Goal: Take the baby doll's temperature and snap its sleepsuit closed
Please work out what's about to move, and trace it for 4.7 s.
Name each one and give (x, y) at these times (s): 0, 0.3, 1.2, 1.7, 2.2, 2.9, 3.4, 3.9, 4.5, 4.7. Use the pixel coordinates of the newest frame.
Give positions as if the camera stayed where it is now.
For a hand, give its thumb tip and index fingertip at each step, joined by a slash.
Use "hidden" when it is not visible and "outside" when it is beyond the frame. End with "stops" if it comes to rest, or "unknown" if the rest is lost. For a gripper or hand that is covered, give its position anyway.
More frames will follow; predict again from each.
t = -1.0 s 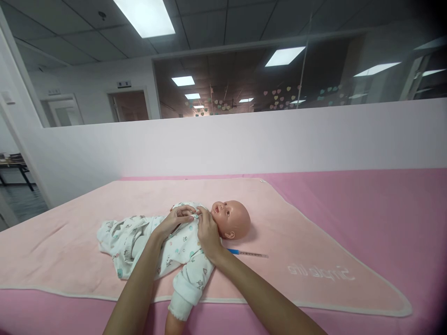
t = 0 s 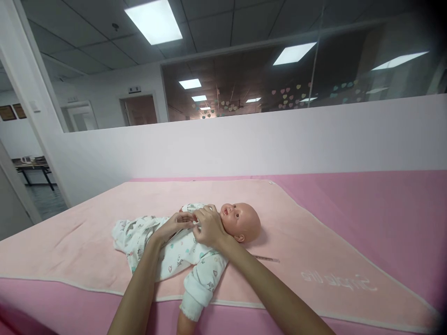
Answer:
left hand: (195, 225)/(198, 219) (193, 218)/(199, 213) (197, 233)/(198, 227) (197, 232)/(198, 228) (199, 231)/(199, 229) (197, 229)/(197, 225) (193, 227)/(200, 213) stops
right hand: (198, 226)/(194, 222) (200, 229)/(196, 225) (203, 224)/(202, 225) (201, 226)/(199, 226) (202, 224)/(202, 227) (200, 221)/(199, 223) (199, 220)/(198, 222) (194, 220)/(194, 220) stops

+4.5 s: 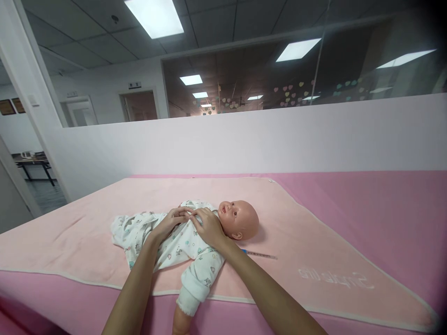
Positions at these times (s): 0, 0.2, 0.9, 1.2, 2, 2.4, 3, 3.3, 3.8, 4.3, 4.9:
left hand: (190, 219)/(196, 210) (189, 218)/(195, 210) (177, 204)/(181, 206) (177, 227)/(178, 222) (178, 229)/(178, 222) (178, 231)/(177, 218) (176, 229)/(178, 214) (176, 229)/(180, 219) (174, 228)/(178, 221) (177, 227)/(179, 226) (177, 229)/(178, 225)
right hand: (191, 216)/(191, 217) (193, 216)/(192, 216) (182, 226)/(179, 226) (182, 222)/(180, 223) (183, 223)/(179, 225) (183, 223)/(178, 224) (184, 222)/(179, 223) (184, 222)/(179, 222) (184, 222)/(179, 223) (183, 223)/(180, 223) (265, 255)/(259, 246)

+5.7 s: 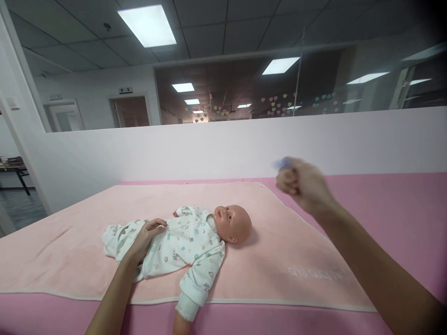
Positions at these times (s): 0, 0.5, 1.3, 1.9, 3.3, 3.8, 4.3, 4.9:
glass thermometer with blue end: (285, 165) (245, 181) (240, 235) (245, 255) stops
white patterned baby sleepsuit: (177, 248) (177, 248) (177, 248) (169, 244) stops
left hand: (166, 228)/(165, 227) (165, 228)/(165, 226) (168, 228)/(170, 228) (207, 225)/(207, 223) (197, 218)/(202, 217) stops
right hand: (275, 165)/(292, 182) (248, 180)/(266, 194) (254, 210)/(271, 224) (262, 245)/(264, 253) (200, 224)/(195, 214) (199, 220)/(195, 211) (199, 224)/(191, 213) (199, 220)/(194, 211)

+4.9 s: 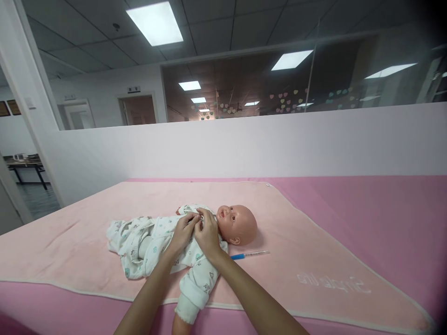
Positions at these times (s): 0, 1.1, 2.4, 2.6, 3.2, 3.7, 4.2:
white patterned baby sleepsuit: (168, 241) (179, 249) (174, 251) (174, 251) (171, 256) stops
left hand: (200, 216)/(203, 218) (183, 214)/(187, 215) (183, 227)/(185, 217) (184, 227)/(186, 217) (168, 231)/(171, 233) (169, 232)/(166, 229) (166, 231)/(163, 229)
right hand: (201, 219)/(197, 209) (192, 226)/(186, 227) (189, 226)/(188, 225) (189, 226)/(188, 227) (175, 236)/(169, 233) (169, 235)/(170, 233) (169, 233)/(169, 235)

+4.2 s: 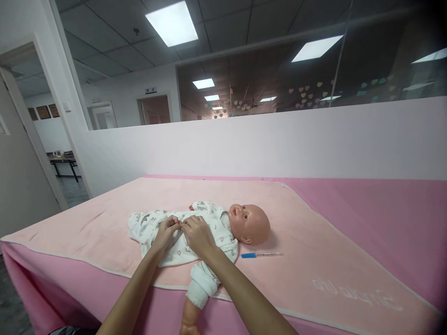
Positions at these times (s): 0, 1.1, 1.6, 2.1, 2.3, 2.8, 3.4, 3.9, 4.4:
glass thermometer with blue end: (262, 255) (262, 255) (262, 255) (262, 255) (262, 255) (254, 256) (256, 250) (215, 207) hidden
white patterned baby sleepsuit: (182, 248) (183, 246) (182, 246) (182, 245) (181, 245) (191, 238) stops
left hand: (180, 226)/(177, 224) (181, 228)/(179, 227) (181, 226)/(178, 226) (181, 227)/(177, 226) (181, 226)/(178, 226) (194, 212)/(195, 212) (221, 218)/(222, 215) (211, 202)/(214, 201) (207, 206)/(211, 202)
right hand: (183, 227)/(182, 229) (182, 227)/(184, 227) (181, 229)/(183, 225) (182, 228)/(186, 227) (187, 227)/(186, 227) (255, 255)/(248, 256) (281, 245)/(280, 255) (222, 207)/(220, 208) (227, 202)/(224, 202)

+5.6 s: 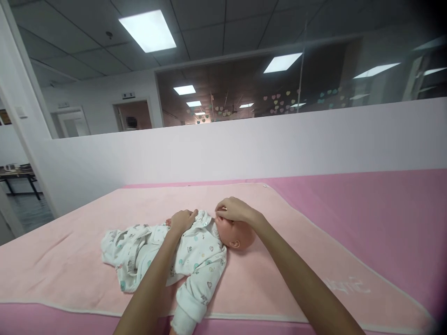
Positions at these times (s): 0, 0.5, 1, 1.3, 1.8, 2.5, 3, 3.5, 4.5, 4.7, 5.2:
left hand: (197, 209)/(193, 222) (196, 209)/(192, 222) (196, 210)/(193, 220) (195, 210)/(192, 220) (195, 210)/(192, 220) (195, 209)/(191, 221) (195, 209)/(192, 220) (195, 210)/(192, 220) (204, 225)/(205, 216) (196, 211)/(195, 203) (192, 209)/(192, 203)
right hand: (219, 215)/(220, 220) (239, 208)/(232, 218) (241, 201)/(236, 204) (239, 202)/(232, 205) (235, 205)/(231, 212) (237, 203)/(233, 204) (236, 205)/(233, 213) (237, 205)/(233, 213) (240, 202)/(236, 208) (217, 212)/(218, 219) (208, 211)/(205, 218)

